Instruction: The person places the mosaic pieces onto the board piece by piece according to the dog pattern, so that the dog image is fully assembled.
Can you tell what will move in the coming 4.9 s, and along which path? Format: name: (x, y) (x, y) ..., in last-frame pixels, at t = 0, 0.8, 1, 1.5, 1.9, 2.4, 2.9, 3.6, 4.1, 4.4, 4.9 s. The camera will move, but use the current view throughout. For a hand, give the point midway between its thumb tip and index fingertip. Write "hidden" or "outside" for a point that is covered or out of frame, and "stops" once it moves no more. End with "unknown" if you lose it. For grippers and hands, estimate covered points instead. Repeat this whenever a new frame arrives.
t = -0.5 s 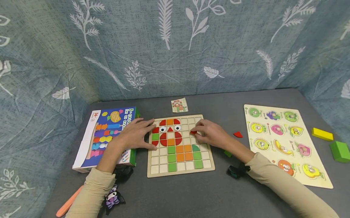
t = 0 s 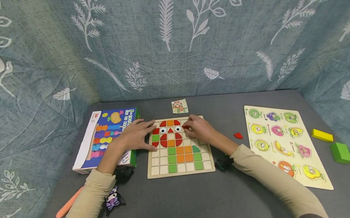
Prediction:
green square mosaic piece: (229, 154) (229, 154) (229, 154) (229, 154) (229, 154) (226, 153) (197, 143) (185, 135) stops
right hand: (177, 129) (178, 132) (189, 133) (219, 155) (222, 155) (218, 154) (192, 144) (179, 136) (188, 133) (218, 132) (228, 135)

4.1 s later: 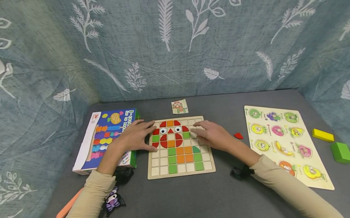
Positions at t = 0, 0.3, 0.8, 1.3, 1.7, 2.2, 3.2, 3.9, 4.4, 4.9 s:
red quarter-circle mosaic piece: (238, 136) (238, 135) (238, 135) (238, 136) (224, 138) (188, 143) stops
small blue mosaic piece: (228, 145) (228, 145) (228, 145) (228, 145) (228, 145) (228, 145) (228, 145) (228, 144) (225, 143) (221, 143)
right hand: (188, 134) (218, 132) (228, 135) (229, 135) (216, 139) (181, 144) (182, 142) (223, 146) (220, 145) (213, 142)

